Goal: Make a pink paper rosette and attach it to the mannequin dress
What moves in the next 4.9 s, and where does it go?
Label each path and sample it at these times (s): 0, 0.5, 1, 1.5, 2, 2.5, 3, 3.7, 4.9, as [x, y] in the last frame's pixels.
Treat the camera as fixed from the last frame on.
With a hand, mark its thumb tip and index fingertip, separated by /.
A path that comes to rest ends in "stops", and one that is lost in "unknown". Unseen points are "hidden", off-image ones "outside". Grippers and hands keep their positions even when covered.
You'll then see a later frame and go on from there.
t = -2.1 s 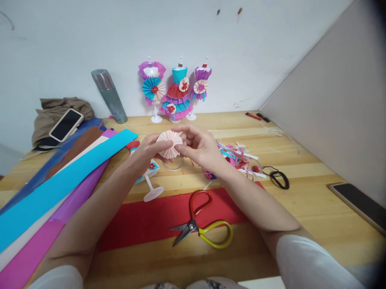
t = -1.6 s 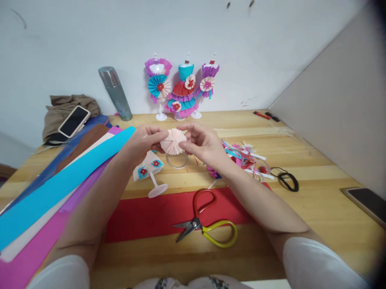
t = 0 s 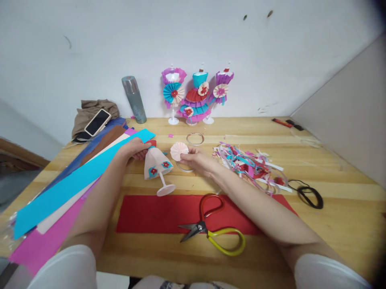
pale pink paper rosette: [179, 151] [183, 146] [174, 152] [183, 144] [191, 141] [176, 134] [175, 139] [176, 140] [170, 141]
mini mannequin with red and pale pink dress: [156, 161] [157, 161] [160, 160] [164, 153] [167, 133] [171, 138] [168, 138] stops
left hand: [157, 147]/[147, 153] [155, 145]/[147, 153] [158, 147]/[150, 152] [166, 136]/[160, 140] [172, 125]/[170, 118] [175, 137]/[177, 127] [171, 134]/[175, 126] [174, 139]/[178, 128] [162, 130]/[171, 135]
right hand: [177, 158]/[176, 153] [180, 153]/[181, 148] [171, 158]/[170, 152] [179, 150]/[177, 143] [190, 150]/[195, 145] [181, 136]/[183, 137] [180, 140]/[184, 142] [181, 140]/[184, 143] [178, 141]/[181, 148]

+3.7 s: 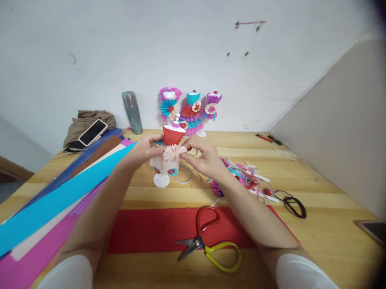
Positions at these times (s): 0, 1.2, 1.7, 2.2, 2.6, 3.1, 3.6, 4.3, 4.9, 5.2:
left hand: [173, 152]/[176, 141] [164, 143]/[171, 148] [160, 137]/[170, 140] [170, 163]/[171, 150] [171, 159]/[170, 141] [175, 158]/[172, 143] [173, 159]/[174, 145] [176, 157]/[174, 141] stops

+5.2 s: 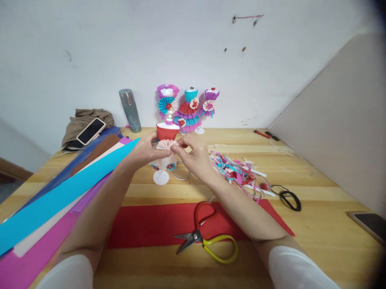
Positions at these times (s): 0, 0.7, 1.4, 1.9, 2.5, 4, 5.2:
pale pink paper rosette: [166, 146] [166, 147] [165, 151] [163, 151] [158, 151] [158, 154] [157, 155]
left hand: [173, 153]/[171, 139] [174, 154]/[171, 138] [167, 159]/[168, 137] [165, 160]/[167, 141] [163, 160]/[164, 138] [157, 143]/[159, 139] [159, 145]/[155, 145]
right hand: [174, 145]/[177, 151] [175, 146]/[180, 152] [169, 154]/[177, 157] [168, 154]/[177, 150] [174, 148]/[171, 147] [176, 147]/[173, 150] [173, 151]/[170, 155]

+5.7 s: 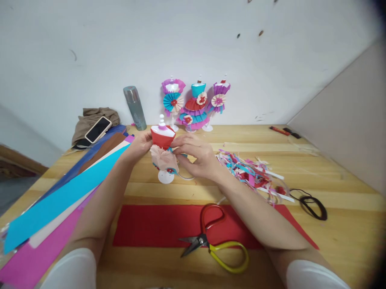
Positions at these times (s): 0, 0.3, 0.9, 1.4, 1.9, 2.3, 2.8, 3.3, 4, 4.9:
right hand: [178, 153]/[173, 160] [174, 161]/[173, 155] [160, 159]/[164, 140] [165, 153]/[167, 149] [167, 153]/[167, 151] [167, 152]/[167, 150] [163, 155]/[165, 148] [170, 152]/[169, 147] [172, 150]/[173, 157] [170, 153]/[172, 161]

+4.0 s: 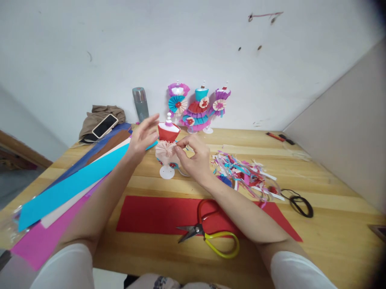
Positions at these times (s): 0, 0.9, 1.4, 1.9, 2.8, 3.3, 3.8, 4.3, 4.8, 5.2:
left hand: [158, 134]/[159, 117] [170, 148]/[173, 148] [171, 146]/[172, 148] [168, 144]/[169, 146] [169, 145]/[173, 147] [167, 143]/[169, 146] [164, 145]/[170, 146] [167, 147]/[174, 146] [171, 148]/[178, 146] [171, 145]/[171, 149]

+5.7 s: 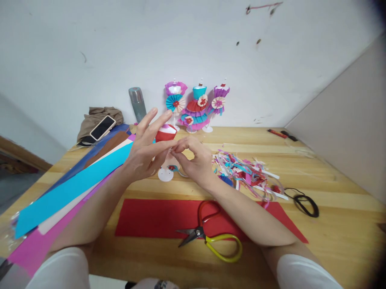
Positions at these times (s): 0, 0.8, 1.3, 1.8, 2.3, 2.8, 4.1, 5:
left hand: [167, 149]/[180, 146] [166, 147]/[169, 151] [166, 147]/[176, 147] [164, 148]/[168, 145] [173, 158]/[170, 159] [174, 154]/[168, 159] [171, 155]/[172, 163] [170, 155]/[171, 165]
right hand: [172, 149]/[176, 157] [172, 150]/[173, 153] [171, 149]/[172, 156] [172, 150]/[169, 155] [174, 149]/[167, 149] [176, 149]/[167, 150] [173, 148]/[174, 156] [172, 148]/[173, 155]

